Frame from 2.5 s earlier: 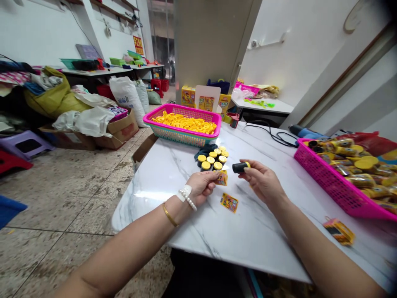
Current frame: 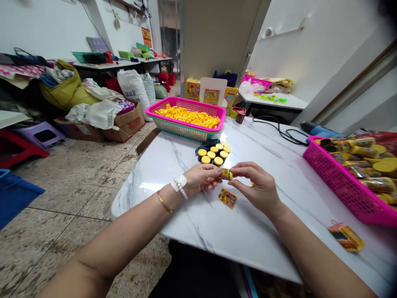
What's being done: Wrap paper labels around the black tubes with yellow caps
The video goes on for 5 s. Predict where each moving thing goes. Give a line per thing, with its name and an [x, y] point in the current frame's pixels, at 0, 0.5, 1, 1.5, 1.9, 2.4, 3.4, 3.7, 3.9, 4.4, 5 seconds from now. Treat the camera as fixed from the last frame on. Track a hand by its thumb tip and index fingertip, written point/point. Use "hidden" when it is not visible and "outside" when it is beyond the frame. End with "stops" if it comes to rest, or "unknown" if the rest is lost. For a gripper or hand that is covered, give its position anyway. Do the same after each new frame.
black tube with yellow cap: [226, 174] [221, 172] [225, 173] [226, 180] [231, 201] hidden hidden hidden hidden hidden hidden
yellow printed paper label: [224, 174] [219, 172] [223, 173] [224, 180] [227, 199] hidden hidden hidden hidden hidden hidden
black tube with yellow cap: [218, 162] [218, 162] [218, 162] [218, 162] [218, 162] [228, 176] [224, 177] [224, 176] [223, 170] [222, 156] [222, 156]
yellow printed paper label: [228, 199] [228, 199] [228, 199] [228, 199] [228, 199] [228, 199] [225, 197] [227, 199] [231, 174] stops
left hand: [227, 170]/[224, 175] [230, 180]/[230, 172] [228, 168]/[225, 175] [231, 170]/[228, 183] [227, 164]/[226, 183] [226, 173]/[223, 176] [224, 169]/[221, 179] [226, 169]/[221, 178] [233, 177]/[227, 178] [224, 165]/[221, 176] [229, 171]/[226, 175]
right hand: [231, 180]/[230, 172] [226, 179]/[229, 173] [226, 180]/[231, 172] [231, 180]/[231, 176] [239, 205]/[242, 203] [296, 295]/[282, 282] [229, 195]/[229, 194] [230, 191]/[230, 195] [231, 176]/[233, 176] [228, 168]/[228, 175] [230, 168]/[228, 180]

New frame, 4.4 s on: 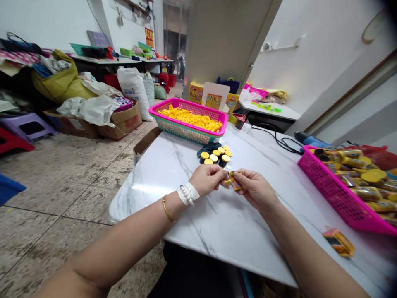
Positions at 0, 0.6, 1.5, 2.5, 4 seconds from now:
black tube with yellow cap: [224, 161] [224, 161] [224, 161] [232, 169] [233, 178]
yellow printed paper label: [231, 180] [233, 178] [229, 179] [218, 168] [225, 176]
left hand: [230, 169]/[226, 180] [236, 175]/[231, 179] [235, 175]/[231, 176] [217, 166]/[218, 166] [236, 174]/[231, 177]
right hand: [233, 172]/[232, 178] [236, 172]/[232, 184] [235, 175]/[230, 183] [237, 171]/[234, 164] [236, 184]/[235, 172]

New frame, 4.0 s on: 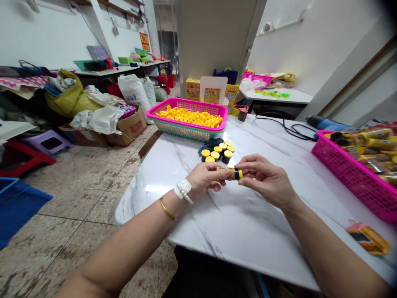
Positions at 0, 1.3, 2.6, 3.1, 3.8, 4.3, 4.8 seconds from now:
black tube with yellow cap: [234, 175] [227, 172] [233, 174] [230, 181] [227, 179] [235, 198] hidden
yellow printed paper label: [226, 174] [225, 172] [232, 174] [228, 180] [225, 178] [233, 198] hidden
left hand: [236, 171]/[232, 174] [230, 162]/[227, 173] [232, 165]/[226, 172] [229, 161]/[229, 182] [229, 163]/[229, 179] [243, 180]/[243, 198] [250, 184]/[238, 185]
right hand: [238, 181]/[236, 169] [234, 178]/[231, 170] [240, 173]/[234, 169] [237, 186]/[240, 181] [233, 183]/[232, 175] [241, 206]/[239, 200] unknown

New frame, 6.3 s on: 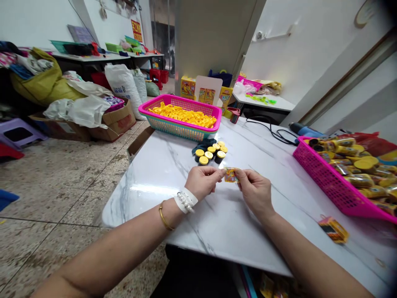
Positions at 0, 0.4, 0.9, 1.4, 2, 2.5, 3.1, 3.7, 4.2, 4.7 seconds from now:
black tube with yellow cap: [220, 156] [220, 156] [219, 157] [217, 156] [238, 165] [230, 172] [230, 173] [231, 172] [231, 178] [238, 178]
yellow printed paper label: [230, 175] [220, 172] [220, 175] [221, 197] [216, 171] [216, 170] [217, 171] [219, 169] [222, 175] [231, 176]
left hand: [227, 169]/[225, 180] [222, 169]/[217, 176] [221, 171]/[212, 180] [226, 192]/[221, 195] [215, 168]/[215, 168] [215, 166]/[214, 166] [215, 167]/[215, 167] [221, 165]/[220, 170] [223, 164]/[217, 170] [230, 169]/[223, 169]
right hand: [235, 170]/[233, 180] [224, 160]/[223, 161] [220, 162]/[221, 157] [215, 161]/[217, 153] [239, 168]/[235, 162] [232, 174]/[230, 165] [231, 175]/[231, 167] [229, 180]/[230, 166] [230, 186]/[227, 162] [237, 188]/[236, 173]

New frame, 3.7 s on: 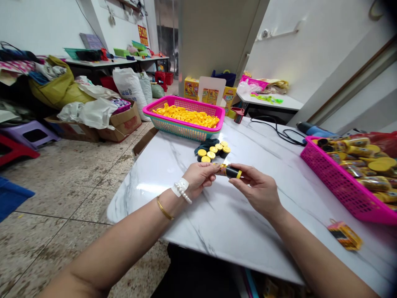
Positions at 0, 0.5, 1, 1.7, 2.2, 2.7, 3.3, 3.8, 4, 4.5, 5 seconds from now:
black tube with yellow cap: [233, 172] [234, 178] [241, 178] [229, 178] [227, 175] [231, 181] [228, 184] hidden hidden hidden hidden
yellow printed paper label: [222, 170] [224, 175] [234, 177] [226, 177] [224, 173] [229, 178] [227, 182] hidden hidden hidden hidden
yellow printed paper label: [267, 183] [267, 183] [267, 183] [267, 183] [267, 183] [267, 183] [267, 183] [267, 183] [267, 183] [255, 179] [230, 177]
left hand: [223, 165]/[222, 170] [225, 164]/[219, 170] [232, 169]/[225, 170] [231, 169]/[229, 178] [235, 175]/[230, 175] [233, 171]/[229, 179] [229, 165]/[227, 184] [243, 185]/[232, 189] [238, 186]/[231, 187] [236, 183]/[229, 188] [234, 180]/[229, 182]
right hand: [232, 180]/[232, 166] [232, 186]/[229, 162] [240, 188]/[239, 173] [234, 183]/[233, 174] [230, 179]/[229, 175] [236, 182]/[235, 175] [234, 185]/[234, 181] outside [295, 284]/[280, 276] [255, 177]/[254, 178] [231, 180]/[230, 172]

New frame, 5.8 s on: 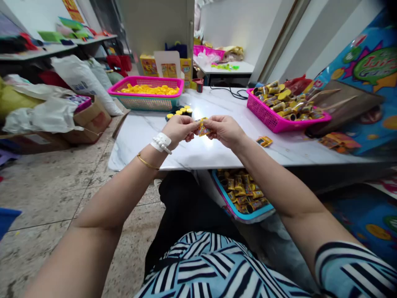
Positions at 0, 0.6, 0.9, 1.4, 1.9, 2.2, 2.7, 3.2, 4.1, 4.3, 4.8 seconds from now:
yellow printed paper label: [202, 127] [181, 193] [179, 181] [166, 164] [165, 157] [165, 157] [159, 131] [160, 123] [162, 121] [162, 122] [162, 118]
left hand: [203, 121]/[196, 128] [176, 190]/[182, 193] [168, 185]/[169, 183] [168, 170]/[171, 174] [168, 164]/[170, 166] [168, 165]/[166, 168] [164, 133]/[164, 138] [163, 124]/[162, 126] [163, 123]/[164, 122] [163, 123]/[165, 123] [161, 117]/[164, 123]
right hand: [199, 120]/[205, 126] [189, 183]/[190, 191] [188, 179]/[189, 186] [180, 168]/[177, 169] [179, 164]/[178, 166] [178, 162]/[177, 166] [171, 128]/[172, 131] [175, 126]/[173, 121] [173, 117]/[175, 119] [171, 118]/[175, 120] [170, 121]/[176, 118]

